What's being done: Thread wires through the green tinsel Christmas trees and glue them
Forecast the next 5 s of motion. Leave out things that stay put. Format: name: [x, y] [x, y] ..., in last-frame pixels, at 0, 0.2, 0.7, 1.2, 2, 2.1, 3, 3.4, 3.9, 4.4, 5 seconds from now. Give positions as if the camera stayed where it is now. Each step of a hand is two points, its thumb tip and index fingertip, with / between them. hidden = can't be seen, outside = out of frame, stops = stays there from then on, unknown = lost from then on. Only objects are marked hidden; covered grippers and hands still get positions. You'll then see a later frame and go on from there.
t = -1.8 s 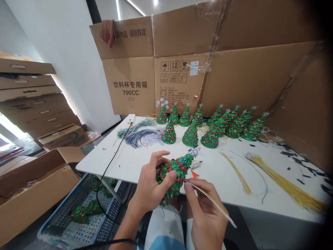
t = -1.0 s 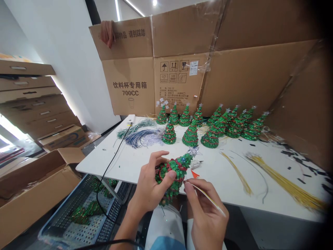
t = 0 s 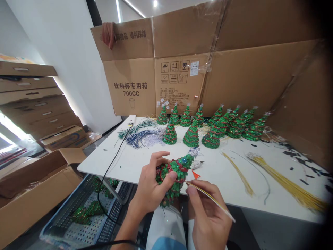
thin yellow wire: [211, 198] [208, 199] [204, 194] [205, 198] [203, 187] [202, 186] [205, 187] [208, 189] [206, 189] [211, 198] [203, 190]

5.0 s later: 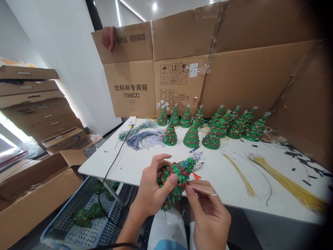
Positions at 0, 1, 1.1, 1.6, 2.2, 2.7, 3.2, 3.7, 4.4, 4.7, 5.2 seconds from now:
thin yellow wire: [203, 192] [209, 194] [208, 196] [206, 196] [201, 197] [198, 193] [189, 188] [184, 185] stops
left hand: [176, 174]/[171, 157] [176, 174]/[170, 156] [176, 174]/[170, 157] [176, 175]/[171, 157] [176, 174]/[170, 156] [175, 174]/[170, 156] [173, 172]/[168, 156] stops
right hand: [187, 185]/[188, 188] [190, 186]/[196, 183] [190, 185]/[194, 184] [193, 188]/[192, 188] [187, 187]/[189, 190] [190, 188]/[188, 188] [187, 188]/[186, 187] stops

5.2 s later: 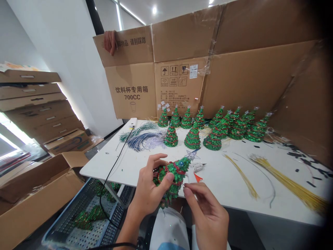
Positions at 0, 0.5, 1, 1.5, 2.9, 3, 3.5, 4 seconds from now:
left hand: [171, 172]/[166, 157] [171, 172]/[166, 157] [174, 174]/[169, 159] [174, 174]/[170, 159] [175, 175]/[171, 164] stops

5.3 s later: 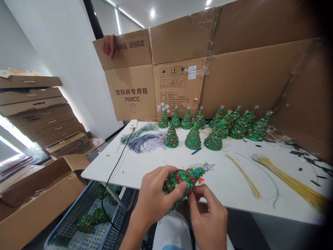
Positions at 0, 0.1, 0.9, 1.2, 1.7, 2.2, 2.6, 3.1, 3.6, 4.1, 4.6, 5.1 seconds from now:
green Christmas tree with red garlands: [181, 183] [181, 183] [174, 187] [174, 188] [178, 191] [178, 192] [175, 190] [173, 189] [173, 189] [173, 192] [170, 191] [172, 189]
left hand: [182, 181]/[179, 174] [183, 182]/[180, 175] [179, 178]/[175, 174] [179, 179]/[175, 175] [184, 182]/[180, 180] [182, 182]/[180, 180] [177, 174]/[176, 176] [176, 172]/[174, 175] [176, 173]/[174, 175] [176, 176]/[175, 176] [173, 174]/[171, 174] [176, 173]/[174, 175]
right hand: [189, 189]/[189, 196] [189, 189]/[188, 197] [186, 190]/[187, 200] [187, 190]/[187, 196] [190, 189]/[189, 200] [189, 191]/[190, 201] [188, 191]/[187, 194] [188, 192]/[186, 195] [187, 189]/[186, 192] [186, 189]/[185, 193] [183, 189]/[181, 197] [185, 191]/[183, 191]

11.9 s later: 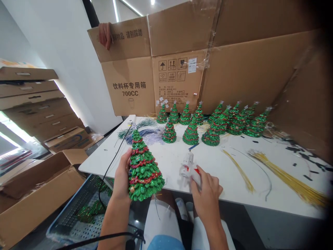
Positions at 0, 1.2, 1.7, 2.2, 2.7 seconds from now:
green Christmas tree with red garlands: [143, 170] [152, 169] [163, 181] [175, 189] [178, 183]
left hand: [134, 149]/[145, 150] [147, 153]/[151, 155] unknown
right hand: [193, 177]/[195, 166] [179, 186]/[175, 185] [188, 177]/[168, 174] [193, 182]/[173, 172] [191, 183]/[182, 169]

